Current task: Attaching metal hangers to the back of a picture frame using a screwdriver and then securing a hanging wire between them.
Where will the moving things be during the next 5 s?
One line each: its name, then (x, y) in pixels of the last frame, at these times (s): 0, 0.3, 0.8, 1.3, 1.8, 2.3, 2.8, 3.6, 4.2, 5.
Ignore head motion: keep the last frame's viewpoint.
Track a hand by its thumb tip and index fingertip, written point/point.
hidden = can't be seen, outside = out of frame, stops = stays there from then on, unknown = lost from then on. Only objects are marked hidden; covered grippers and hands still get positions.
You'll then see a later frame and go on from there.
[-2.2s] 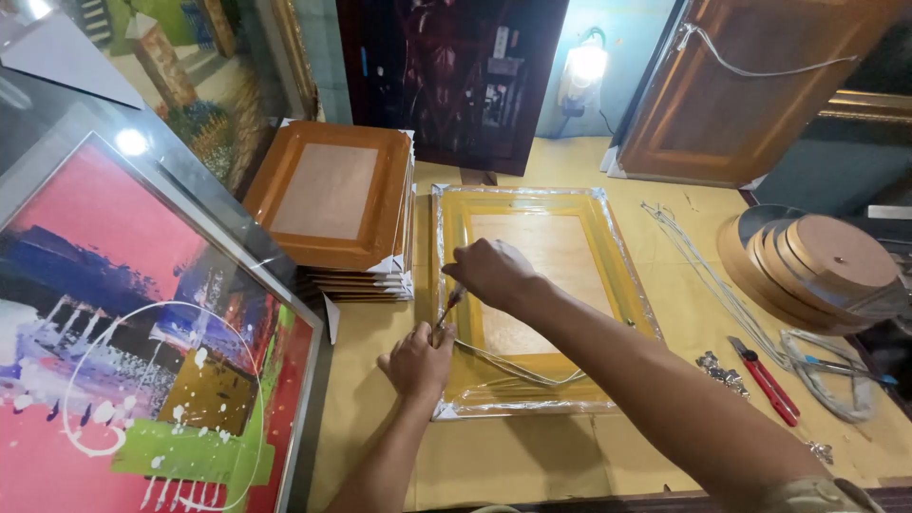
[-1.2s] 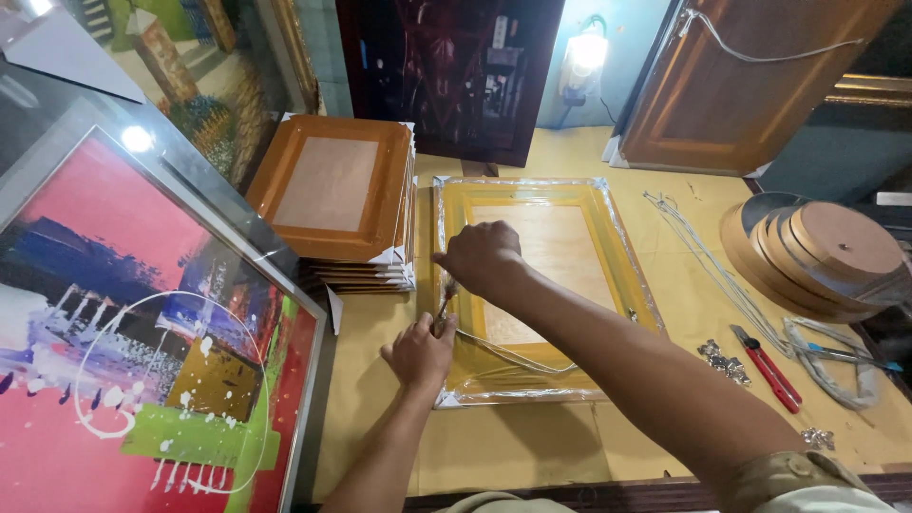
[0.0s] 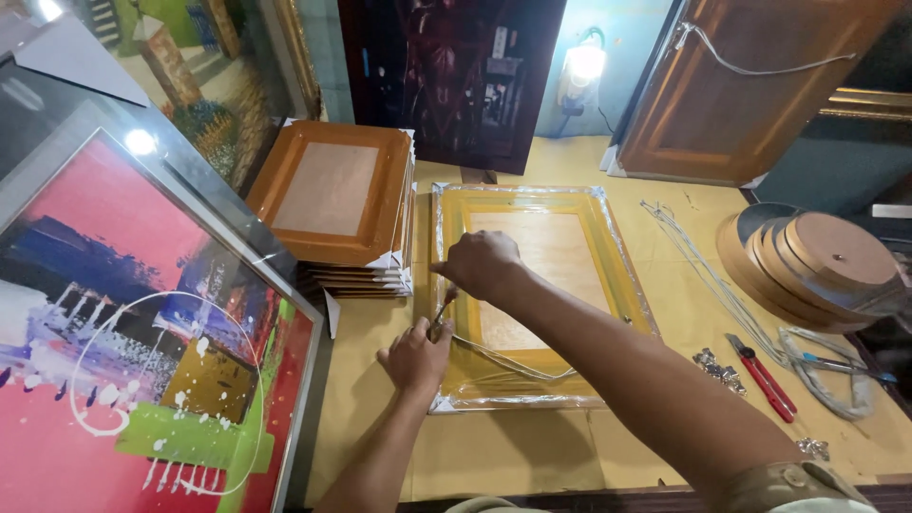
right hand: (431, 272)/(466, 273) (449, 287)/(465, 283) (450, 293)/(446, 295) (438, 283)/(457, 284) (440, 300)/(435, 290) (433, 286)/(435, 265) (447, 285)/(441, 278) (442, 286)/(438, 292) (440, 293)/(445, 279) (438, 274)/(442, 264)

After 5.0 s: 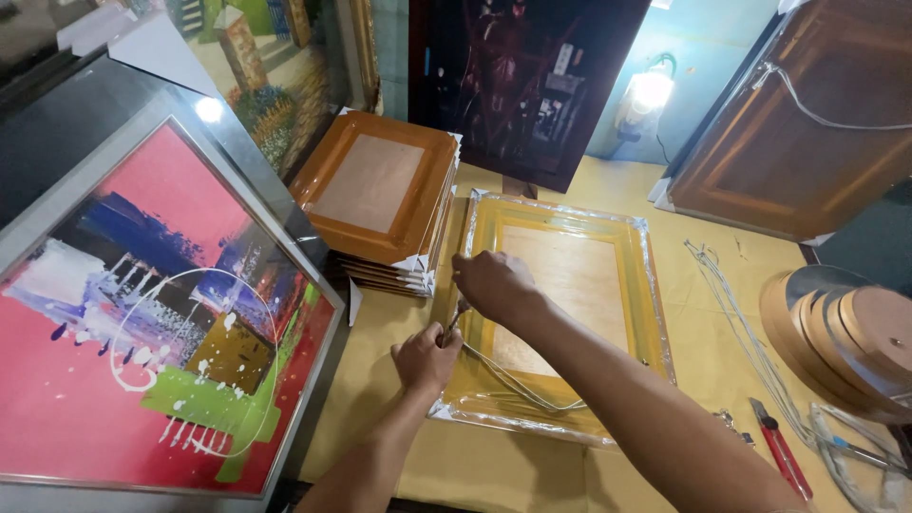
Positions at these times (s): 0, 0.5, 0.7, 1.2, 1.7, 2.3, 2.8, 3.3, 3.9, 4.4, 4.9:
right hand: (457, 289)/(463, 278) (463, 294)/(461, 285) (462, 289)/(474, 260) (470, 306)/(463, 307) (450, 287)/(481, 291) (481, 294)/(458, 289) (472, 290)/(467, 277) (459, 310)/(473, 255) (459, 307)/(454, 301) (475, 301)/(476, 285) (448, 311)/(465, 264)

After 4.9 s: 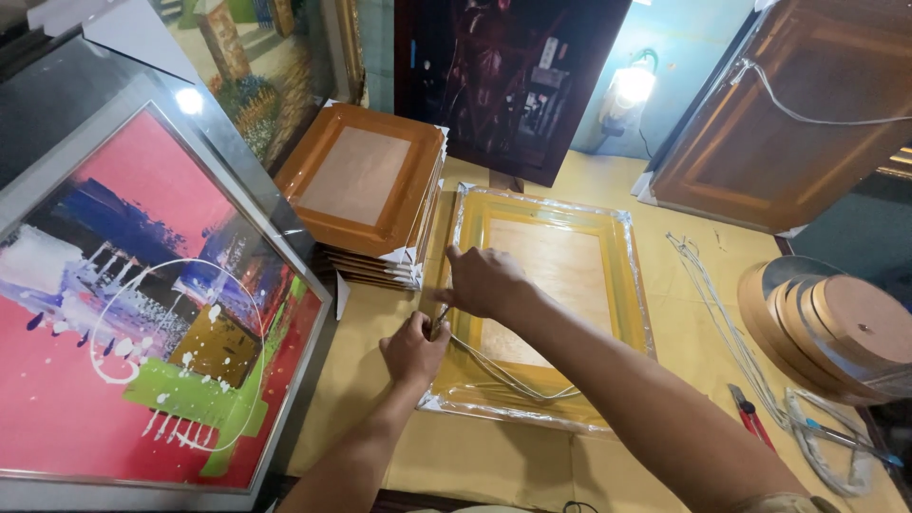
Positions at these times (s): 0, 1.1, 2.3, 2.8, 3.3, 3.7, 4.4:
right hand: (436, 301)/(453, 255) (451, 304)/(457, 293) (428, 287)/(467, 264) (448, 298)/(448, 294) (445, 300)/(450, 271) (452, 303)/(424, 245) (447, 282)/(442, 281)

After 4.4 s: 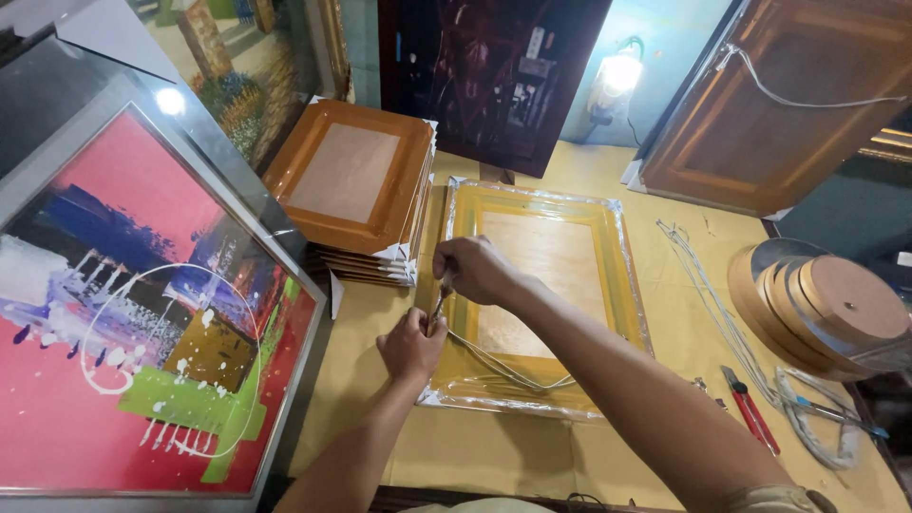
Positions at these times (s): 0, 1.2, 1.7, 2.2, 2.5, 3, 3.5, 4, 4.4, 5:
right hand: (443, 277)/(438, 276) (462, 273)/(489, 288) (458, 296)/(431, 275) (451, 299)/(451, 275) (476, 288)/(445, 270) (458, 289)/(454, 265) (459, 274)/(478, 267) (477, 288)/(440, 251) (458, 280)/(460, 259) (461, 268)/(473, 252)

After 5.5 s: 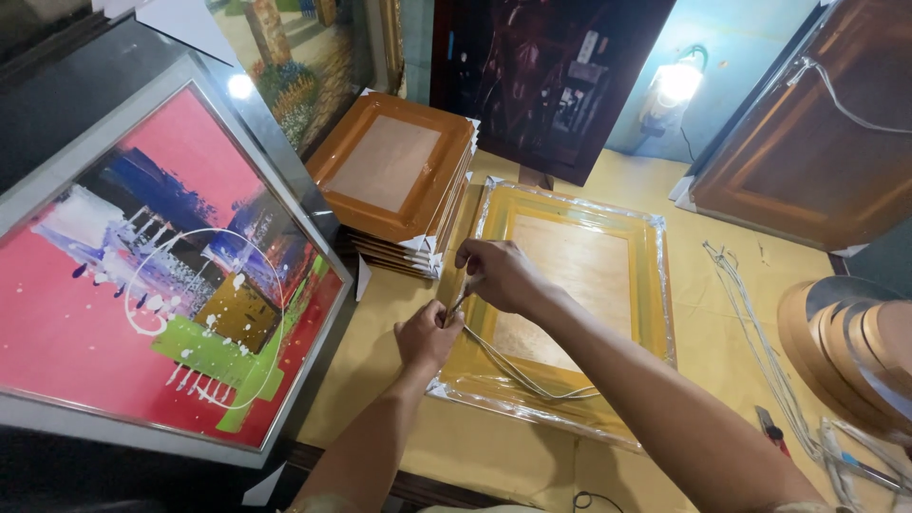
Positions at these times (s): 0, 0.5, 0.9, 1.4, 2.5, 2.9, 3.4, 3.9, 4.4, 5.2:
right hand: (469, 287)/(463, 269) (475, 272)/(479, 260) (465, 304)/(468, 228) (477, 284)/(477, 279) (453, 318)/(452, 224) (474, 283)/(483, 281) (428, 295)/(466, 221) (473, 285)/(456, 291) (471, 282)/(480, 266) (476, 267)/(482, 251)

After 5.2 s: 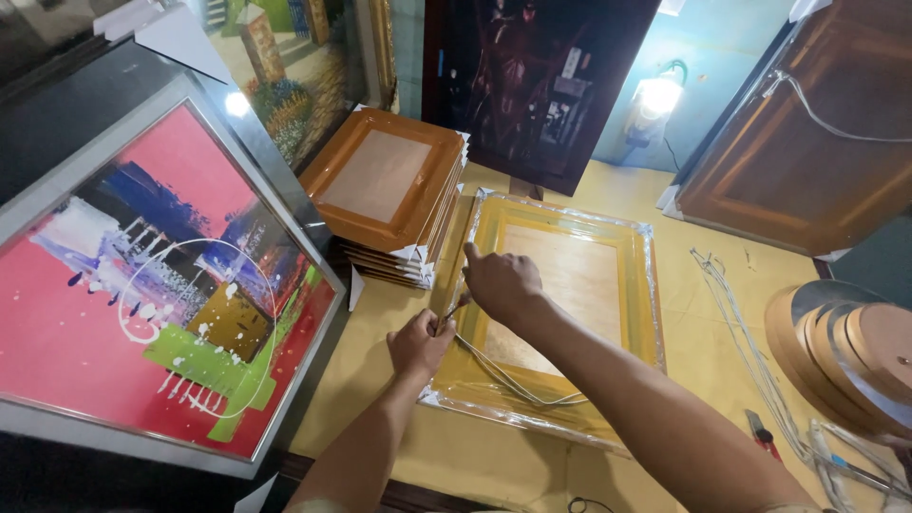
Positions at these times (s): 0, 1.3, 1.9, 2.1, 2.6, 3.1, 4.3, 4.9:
screwdriver with red and white handle: (466, 298) (462, 298) (458, 298) (459, 297) (457, 296) (459, 297) (487, 291) (533, 329)
right hand: (466, 275)/(472, 260) (449, 329)/(452, 239) (465, 295)/(455, 302) (442, 312)/(461, 246) (454, 296)/(447, 300) (456, 292)/(455, 265) (505, 291)/(484, 284) (542, 348)/(543, 333)

